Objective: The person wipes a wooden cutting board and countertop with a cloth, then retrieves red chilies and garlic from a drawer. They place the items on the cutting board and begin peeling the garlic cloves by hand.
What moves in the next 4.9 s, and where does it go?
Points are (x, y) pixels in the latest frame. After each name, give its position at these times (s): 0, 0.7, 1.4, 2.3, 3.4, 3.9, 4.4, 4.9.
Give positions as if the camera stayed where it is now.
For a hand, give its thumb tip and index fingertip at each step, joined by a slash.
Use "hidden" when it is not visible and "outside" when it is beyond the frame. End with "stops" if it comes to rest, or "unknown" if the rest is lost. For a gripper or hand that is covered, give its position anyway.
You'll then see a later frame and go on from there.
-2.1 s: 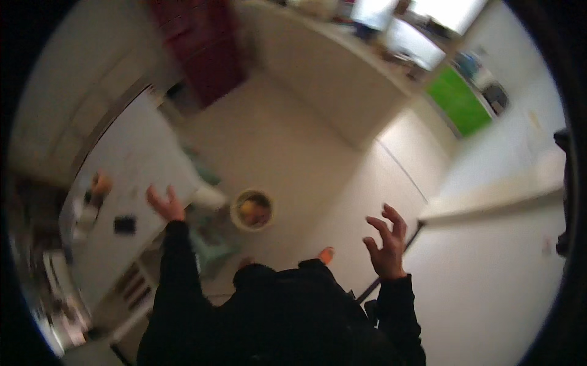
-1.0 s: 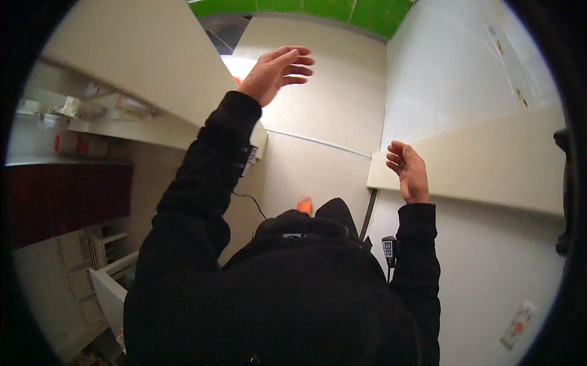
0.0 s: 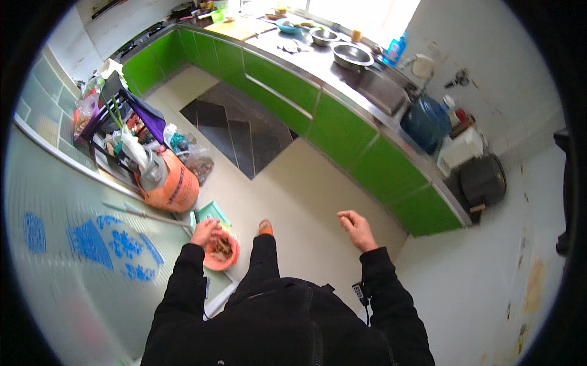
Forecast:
white-gray cloth: (292, 47) (292, 47) (282, 55) (269, 43) (240, 19) (237, 23) (201, 23) (214, 25)
cleaver with wooden handle: (262, 32) (262, 32) (262, 32) (262, 32) (238, 30) (215, 26) (211, 28) (187, 32)
left hand: (214, 220)/(218, 221) (192, 141)/(196, 143) (185, 92)/(187, 96) (216, 39)/(217, 42) (225, 32)/(225, 34) (197, 26)/(197, 28) (192, 27)/(194, 25) (168, 40)/(171, 35)
right hand: (342, 219)/(339, 216) (286, 89)/(290, 85) (277, 55)/(288, 50) (268, 42)/(274, 40) (239, 23)/(242, 19) (238, 23)/(240, 19) (202, 27)/(205, 22) (213, 28)/(217, 24)

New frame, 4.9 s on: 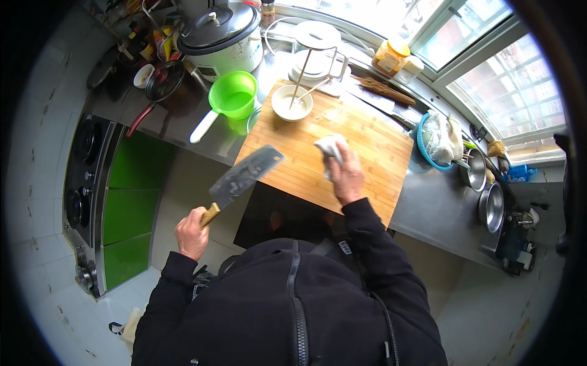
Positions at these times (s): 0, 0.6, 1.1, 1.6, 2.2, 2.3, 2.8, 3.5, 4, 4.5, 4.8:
white-gray cloth: (330, 152) (315, 172) (393, 180) (262, 135) (370, 182) (391, 194) (361, 159) (300, 157) (403, 183) (308, 141) (341, 144)
cleaver with wooden handle: (244, 177) (233, 171) (235, 169) (217, 184) (250, 164) (252, 162) (247, 163) (229, 183) (236, 179) (230, 185) (240, 180)
left hand: (206, 222)/(206, 212) (203, 218)/(198, 210) (206, 214)/(202, 206) (198, 230)/(192, 224) (222, 206)/(219, 198) (224, 203)/(222, 195) (224, 209)/(219, 201) (212, 228)/(206, 221) (218, 222)/(212, 215) (213, 231)/(207, 224) (217, 224)/(212, 217)
right hand: (329, 162)/(336, 146) (313, 189)/(308, 173) (392, 187)/(394, 174) (265, 146)/(259, 135) (376, 193)/(377, 178) (393, 204)/(396, 194) (358, 172)/(373, 158) (303, 174)/(291, 161) (403, 183)/(404, 171) (298, 152)/(293, 135) (336, 154)/(332, 136)

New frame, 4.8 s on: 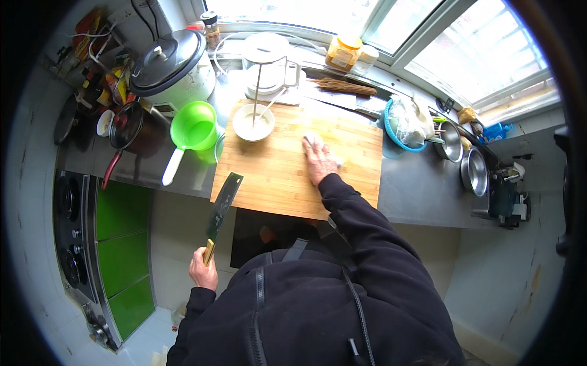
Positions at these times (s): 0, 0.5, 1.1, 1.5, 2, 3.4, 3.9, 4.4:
white-gray cloth: (317, 146) (406, 178) (296, 125) (295, 124) (375, 144) (269, 162) (303, 118) (333, 165)
cleaver with wooden handle: (224, 206) (234, 190) (221, 213) (228, 208) (233, 207) (205, 234) (216, 235) (222, 220)
left hand: (211, 256)/(204, 250) (217, 236)/(214, 230) (215, 261)/(208, 256) (218, 258)/(212, 253) (220, 255)/(215, 250) (209, 282)/(201, 279) (217, 282)/(209, 279) (216, 269)/(209, 264)
right hand: (314, 158)/(307, 140) (402, 178)/(403, 167) (283, 141)/(282, 119) (285, 140)/(276, 125) (368, 148)/(367, 137) (272, 173)/(262, 165) (299, 121)/(293, 116) (338, 162)/(333, 159)

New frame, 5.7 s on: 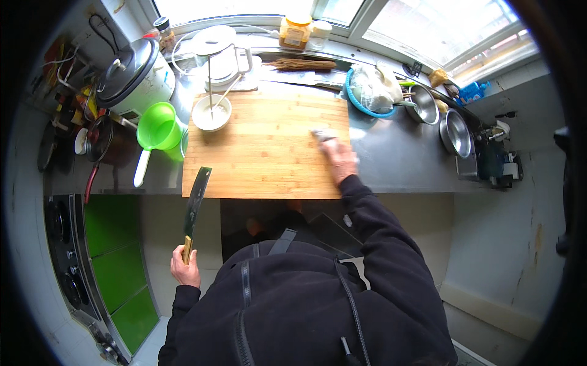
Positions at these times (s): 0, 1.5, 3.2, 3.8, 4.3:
white-gray cloth: (326, 138) (361, 146) (450, 178) (427, 143) (452, 178)
cleaver with wooden handle: (196, 201) (287, 116) (314, 123) stops
left hand: (195, 252)/(184, 248) (272, 162)/(269, 147) (321, 164)/(318, 143) (390, 165)/(391, 148) (435, 148)/(423, 143)
right hand: (334, 156)/(327, 146) (358, 158)/(354, 149) (444, 184)/(446, 175) (421, 152)/(418, 139) (451, 189)/(450, 179)

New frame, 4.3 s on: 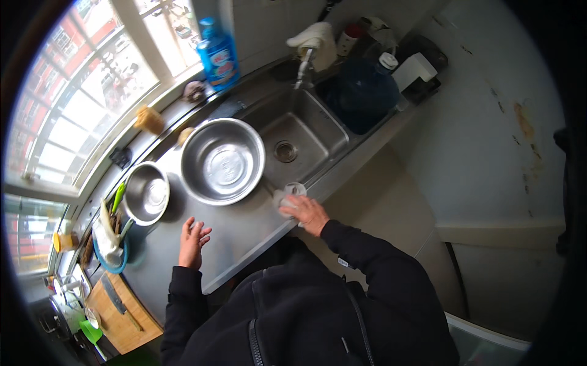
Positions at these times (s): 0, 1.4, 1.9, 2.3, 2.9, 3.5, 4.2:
white-gray cloth: (290, 199) (192, 181) (198, 175) (234, 150) (256, 140) (284, 165) (233, 233)
large steel basin: (222, 161) (158, 275) (162, 276) (176, 257) (209, 216) (214, 181) (208, 173)
left hand: (197, 224)/(195, 219) (188, 310)/(186, 305) (191, 311)/(188, 307) (196, 297)/(196, 292) (216, 250)/(220, 247) (223, 208)/(230, 208) (226, 248)/(233, 246)
right hand: (299, 214)/(282, 207) (202, 199)/(187, 197) (209, 199)/(190, 187) (242, 163)/(230, 154) (260, 139)/(248, 128) (285, 163)/(278, 149) (230, 221)/(225, 220)

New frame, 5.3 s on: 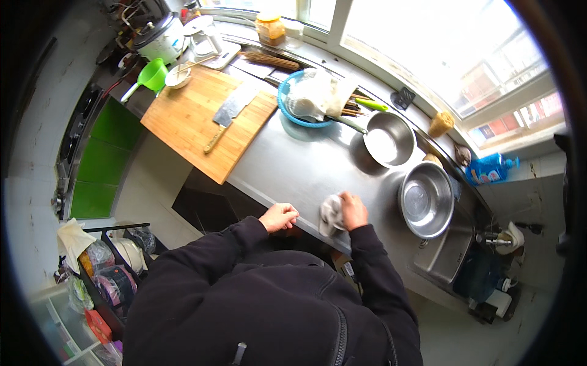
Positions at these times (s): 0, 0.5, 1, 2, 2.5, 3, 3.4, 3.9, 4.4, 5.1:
white-gray cloth: (332, 214) (439, 264) (436, 267) (434, 272) (435, 276) (434, 267) (480, 274) (402, 278) (279, 326) (216, 325)
cleaver with wooden handle: (234, 106) (234, 106) (235, 105) (241, 78) (247, 74) (248, 72) (248, 72) (248, 72) hidden hidden
left hand: (296, 214)/(297, 217) (266, 175)/(265, 170) (217, 135)/(216, 133) (241, 94)/(250, 97) (261, 87)/(265, 91) (257, 87)/(257, 83) (247, 100)/(249, 96) (303, 243)/(307, 224) (265, 316)/(263, 313) (220, 329)/(220, 315)
right hand: (345, 202)/(343, 199) (445, 259)/(447, 253) (458, 263)/(463, 255) (457, 272)/(459, 269) (456, 284)/(458, 280) (456, 279)/(459, 274) (502, 299)/(508, 289) (421, 272)/(420, 273) (288, 316)/(281, 310) (215, 338)/(214, 318)

